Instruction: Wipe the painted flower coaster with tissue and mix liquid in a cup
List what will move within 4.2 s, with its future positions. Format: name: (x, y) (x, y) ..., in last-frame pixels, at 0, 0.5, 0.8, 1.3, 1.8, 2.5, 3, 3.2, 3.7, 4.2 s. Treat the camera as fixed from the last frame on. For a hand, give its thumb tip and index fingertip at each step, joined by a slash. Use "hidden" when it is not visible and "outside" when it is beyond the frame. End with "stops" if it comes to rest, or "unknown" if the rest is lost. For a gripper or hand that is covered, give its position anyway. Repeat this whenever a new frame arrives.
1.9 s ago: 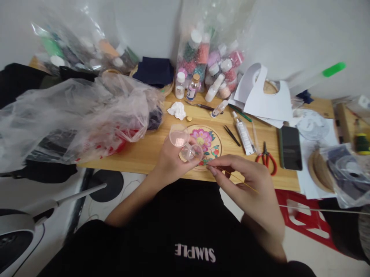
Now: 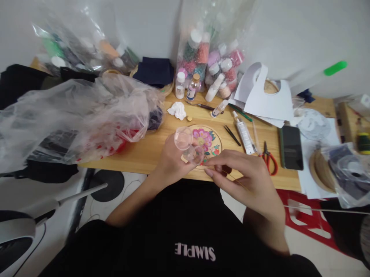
thin yellow-handled brush: (223, 171) (230, 177) (229, 179) (229, 180) (210, 161) (216, 159) (218, 156) stops
right hand: (210, 170)/(205, 169) (222, 171)/(211, 170) (218, 172)/(211, 172) (217, 173)/(210, 173) (217, 169)/(208, 168) (219, 163)/(212, 163) (220, 162)/(213, 162) (221, 162)/(215, 160) (221, 160)/(212, 160) (220, 158)/(211, 159)

